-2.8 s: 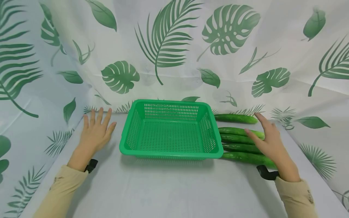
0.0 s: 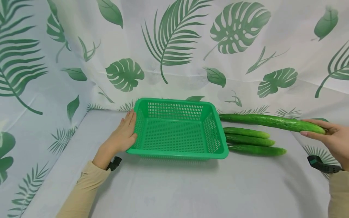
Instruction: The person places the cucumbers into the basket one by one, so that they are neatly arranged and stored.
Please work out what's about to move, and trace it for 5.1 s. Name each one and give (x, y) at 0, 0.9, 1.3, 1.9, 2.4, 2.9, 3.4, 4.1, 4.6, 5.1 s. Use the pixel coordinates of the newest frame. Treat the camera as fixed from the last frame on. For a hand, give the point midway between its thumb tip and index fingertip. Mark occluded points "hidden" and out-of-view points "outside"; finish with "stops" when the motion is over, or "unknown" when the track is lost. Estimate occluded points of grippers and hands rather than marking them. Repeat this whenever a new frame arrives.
long green cucumber: (272, 122) (216, 86) (188, 97) (175, 110) (174, 119) stops
right hand: (306, 123) (242, 88) (209, 97) (195, 108) (197, 118) (199, 111) (220, 92) (290, 108) (297, 137) (285, 148)

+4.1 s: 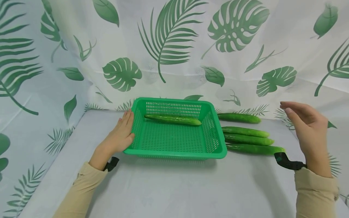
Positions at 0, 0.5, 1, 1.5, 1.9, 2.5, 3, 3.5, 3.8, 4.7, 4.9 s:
long green cucumber: (254, 149) (254, 149) (254, 149) (255, 149) (255, 149) (260, 149) (269, 140) (267, 115) (244, 98) (176, 108) (173, 113)
right hand: (289, 107) (296, 136) (284, 148) (277, 150) (277, 151) (288, 152) (302, 144) (301, 119) (278, 100) (199, 103) (195, 110)

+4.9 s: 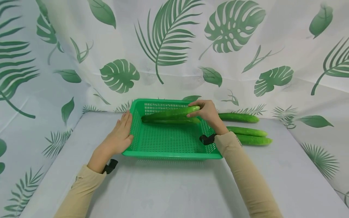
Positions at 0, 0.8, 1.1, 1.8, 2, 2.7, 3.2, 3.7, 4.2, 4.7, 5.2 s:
long green cucumber: (171, 114) (171, 120) (170, 129) stops
right hand: (194, 110) (193, 120) (192, 132) (196, 129) (197, 128) (204, 114) (245, 102) (285, 117) (271, 132) (260, 138) (261, 142)

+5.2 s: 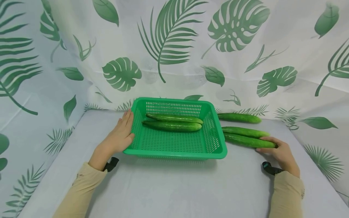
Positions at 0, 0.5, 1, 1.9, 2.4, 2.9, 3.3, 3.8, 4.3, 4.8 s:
long green cucumber: (249, 141) (252, 141) (256, 134) (234, 105) (189, 106) (173, 122) (172, 127) (171, 134) (173, 136) (173, 136)
right hand: (263, 143) (267, 141) (279, 137) (260, 109) (213, 104) (193, 117) (195, 123) (200, 132) (206, 120) (245, 108)

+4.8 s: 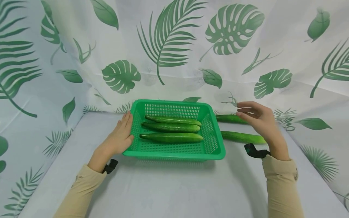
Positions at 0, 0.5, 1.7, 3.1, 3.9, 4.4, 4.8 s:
long green cucumber: (244, 137) (244, 137) (244, 137) (255, 113) (213, 101) (180, 126) (178, 138)
right hand: (243, 109) (267, 121) (259, 138) (281, 118) (243, 105) (206, 125) (200, 136)

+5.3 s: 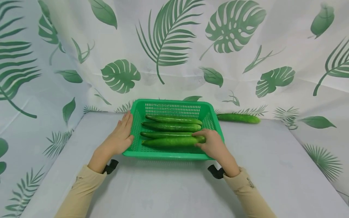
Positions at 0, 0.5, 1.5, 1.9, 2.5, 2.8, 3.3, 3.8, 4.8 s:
long green cucumber: (238, 117) (238, 117) (238, 117) (238, 117) (236, 117) (235, 121) (239, 132) (242, 134) (257, 119)
right hand: (199, 140) (200, 143) (238, 113) (255, 107) (255, 121) (253, 125) (257, 137) (259, 140) (285, 123)

